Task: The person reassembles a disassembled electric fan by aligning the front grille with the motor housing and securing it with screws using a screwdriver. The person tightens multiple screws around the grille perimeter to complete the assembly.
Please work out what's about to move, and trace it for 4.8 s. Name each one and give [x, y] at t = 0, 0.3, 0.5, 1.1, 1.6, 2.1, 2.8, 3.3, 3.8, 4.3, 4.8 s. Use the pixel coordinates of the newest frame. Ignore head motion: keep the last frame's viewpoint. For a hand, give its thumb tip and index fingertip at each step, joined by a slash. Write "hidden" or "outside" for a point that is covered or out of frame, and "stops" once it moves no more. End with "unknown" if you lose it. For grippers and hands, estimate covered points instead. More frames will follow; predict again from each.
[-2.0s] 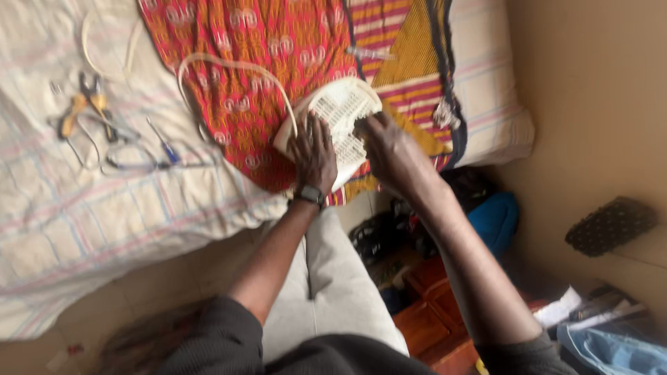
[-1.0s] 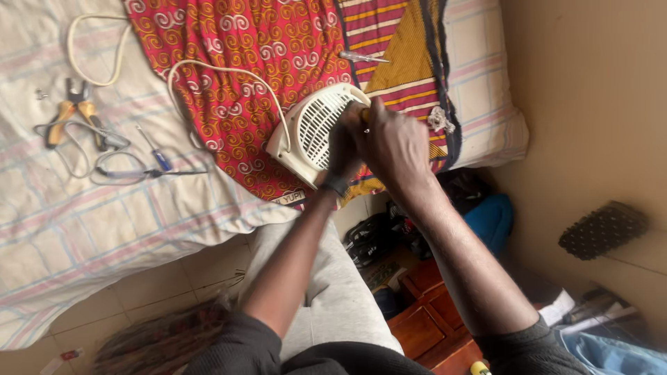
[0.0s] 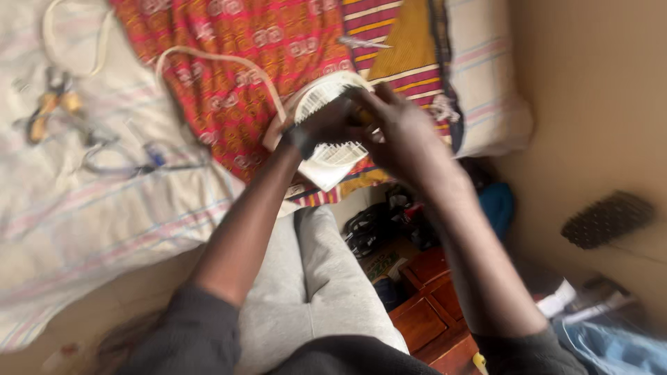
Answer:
yellow and black screwdriver: [363, 115] [373, 112] [378, 121] [366, 108] [364, 122] [371, 114] [358, 118] [363, 131] [373, 127] [372, 143] [375, 152]
left hand: [379, 137]/[376, 127] [383, 127]/[380, 114] [387, 136]/[390, 127] [371, 127]/[367, 114] [371, 132]/[370, 111] [369, 140]/[365, 120] [348, 159]/[311, 101] [348, 162]/[314, 106] [340, 137]/[268, 123] [344, 146]/[276, 130] [344, 146]/[275, 130]
right hand: [350, 129]/[360, 99] [365, 110]/[389, 114] [376, 120]/[372, 105] [347, 116]/[376, 110] [345, 128]/[365, 116] [355, 116]/[378, 117] [357, 120]/[371, 112] [372, 137]/[375, 135] [370, 122]/[379, 127] [365, 137]/[379, 124] [366, 143]/[370, 155]

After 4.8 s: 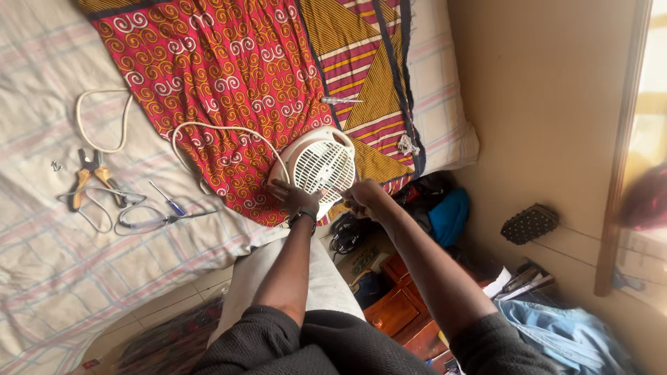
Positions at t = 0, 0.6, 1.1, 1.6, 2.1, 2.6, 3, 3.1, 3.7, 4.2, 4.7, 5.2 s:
yellow and black screwdriver: [349, 198] [342, 207] [331, 194] [327, 201] [345, 191] [349, 198] [341, 204] [341, 209] [346, 267] [352, 256] [347, 231] [298, 198]
left hand: [325, 190]/[270, 181] [325, 191]/[268, 181] [322, 193]/[268, 182] [323, 193]/[268, 184] [323, 192]/[265, 182] [328, 189]/[275, 180] [326, 193]/[271, 182] [325, 192]/[269, 181] [297, 200]/[293, 191] [294, 198]/[283, 191] [300, 205]/[267, 186] [301, 200]/[281, 182]
right hand: [343, 192]/[346, 200] [342, 214]/[344, 212] [339, 204]/[344, 201] [331, 207]/[334, 209] [341, 191]/[345, 185] [336, 196]/[345, 200] [335, 198]/[339, 205] [334, 208]/[341, 215] [341, 277]/[345, 266] [354, 264]/[358, 258] [348, 238]/[361, 229] [300, 204]/[306, 189]

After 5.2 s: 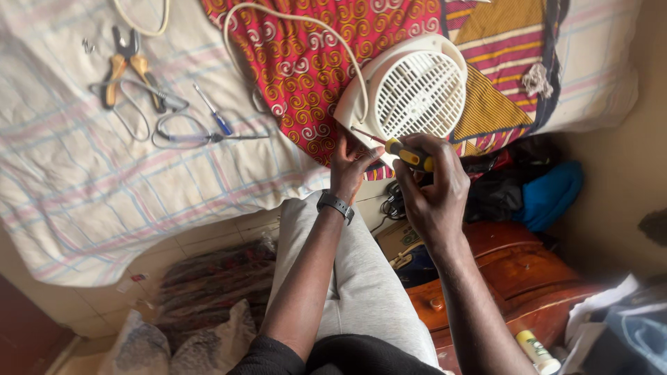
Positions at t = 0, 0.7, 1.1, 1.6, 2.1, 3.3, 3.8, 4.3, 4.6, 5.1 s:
white electric fan with grille: [406, 99] [404, 94] [404, 109] [400, 104] [390, 114] [379, 113] [379, 112] [380, 112] [376, 114] [375, 114]
yellow and black screwdriver: [399, 150] [376, 141] [376, 125] [360, 118] [365, 117] [336, 114] [315, 124] [295, 135] [324, 118] [298, 137]
left hand: [381, 150]/[355, 122] [364, 136]/[343, 111] [361, 112]/[350, 88] [371, 117]/[342, 90] [369, 113]/[340, 89] [362, 104]/[334, 79] [360, 105]/[332, 80] [357, 104]/[330, 80] [356, 104]/[329, 80] [352, 107]/[328, 82]
right hand: [399, 159]/[414, 140] [388, 148]/[393, 133] [395, 137]/[387, 122] [368, 135]/[387, 110] [369, 120]/[372, 114] [345, 103]/[348, 100] [333, 128]/[326, 114] [327, 144]/[298, 122] [345, 129]/[345, 103] [323, 147]/[300, 132]

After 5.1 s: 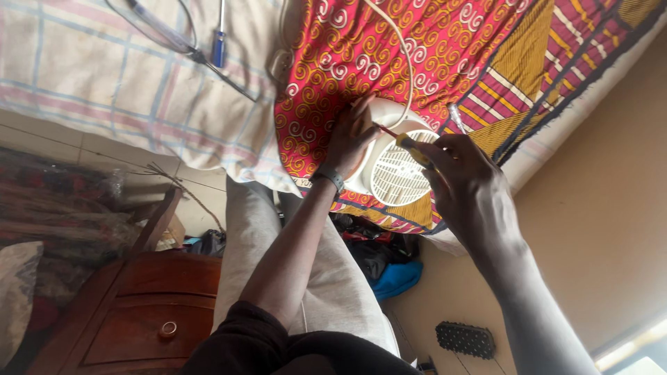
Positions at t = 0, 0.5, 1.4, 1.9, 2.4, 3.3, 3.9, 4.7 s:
left hand: [382, 133]/[375, 95] [384, 135]/[375, 97] [388, 127]/[375, 89] [391, 133]/[377, 94] [395, 135]/[383, 94] [395, 132]/[381, 92] [385, 135]/[369, 98] [387, 139]/[374, 98]
right hand: [424, 170]/[420, 144] [414, 169]/[412, 147] [412, 128]/[416, 129] [415, 150]/[412, 140] [419, 158]/[414, 136] [424, 158]/[419, 142] [408, 152]/[408, 138] [406, 145]/[409, 132]

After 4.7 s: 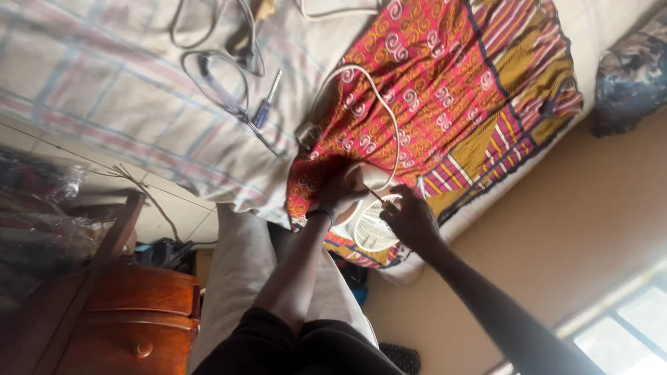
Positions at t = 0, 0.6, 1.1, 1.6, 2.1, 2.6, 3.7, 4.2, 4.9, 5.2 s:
white electric fan with grille: [368, 206] [370, 206] [371, 205] [362, 204] [361, 203] [361, 203] [375, 215] [367, 186] [354, 183] [357, 182]
yellow and black screwdriver: [389, 206] [383, 205] [382, 203] [379, 207] [379, 203] [406, 219] [385, 244] [417, 177] [386, 237] [391, 253]
left hand: [367, 195]/[360, 161] [369, 194]/[359, 158] [366, 194]/[358, 160] [366, 195]/[353, 157] [361, 191]/[350, 155] [353, 185]/[341, 155] [389, 191]/[376, 181] [342, 216]/[336, 190] [340, 222]/[334, 226] [346, 253]/[324, 252]
right hand: [389, 206]/[391, 197] [379, 201]/[375, 202] [386, 219]/[380, 200] [377, 205]/[377, 202] [377, 205]/[377, 201] [413, 236]/[408, 218] [384, 243]/[382, 235] [411, 178]/[410, 179] [387, 231]/[382, 225] [384, 255]/[386, 254]

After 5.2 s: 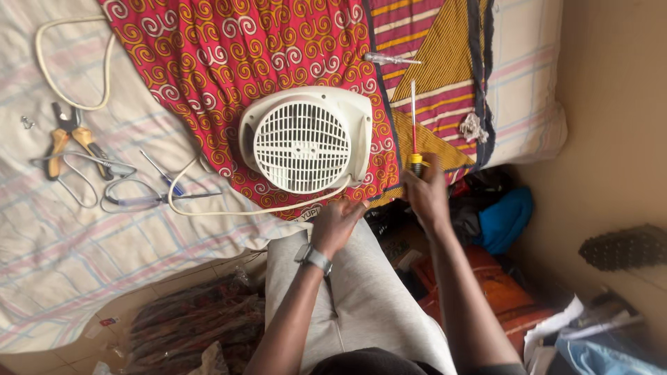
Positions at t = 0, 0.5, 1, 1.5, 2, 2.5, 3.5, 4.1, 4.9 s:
white electric fan with grille: [305, 141] [312, 126] [309, 130] [307, 127] [309, 127] [309, 125] [315, 117] [318, 110] [318, 110]
yellow and black screwdriver: [416, 156] [473, 149] [433, 119] [430, 117] [406, 114] [411, 116] [398, 107] [399, 111] [423, 125]
left hand: [366, 205]/[355, 219] [379, 158]/[373, 97] [376, 156]/[365, 99] [375, 157]/[365, 98] [376, 156]/[366, 97] [373, 153]/[362, 95] [371, 136]/[358, 100] [413, 129]/[397, 105] [428, 138]/[428, 124]
right hand: [404, 170]/[414, 162] [472, 163]/[505, 154] [429, 126]/[449, 106] [426, 126]/[446, 108] [400, 123]/[415, 102] [397, 109]/[421, 117] [385, 105]/[405, 100] [392, 113]/[408, 101] [407, 128]/[428, 108]

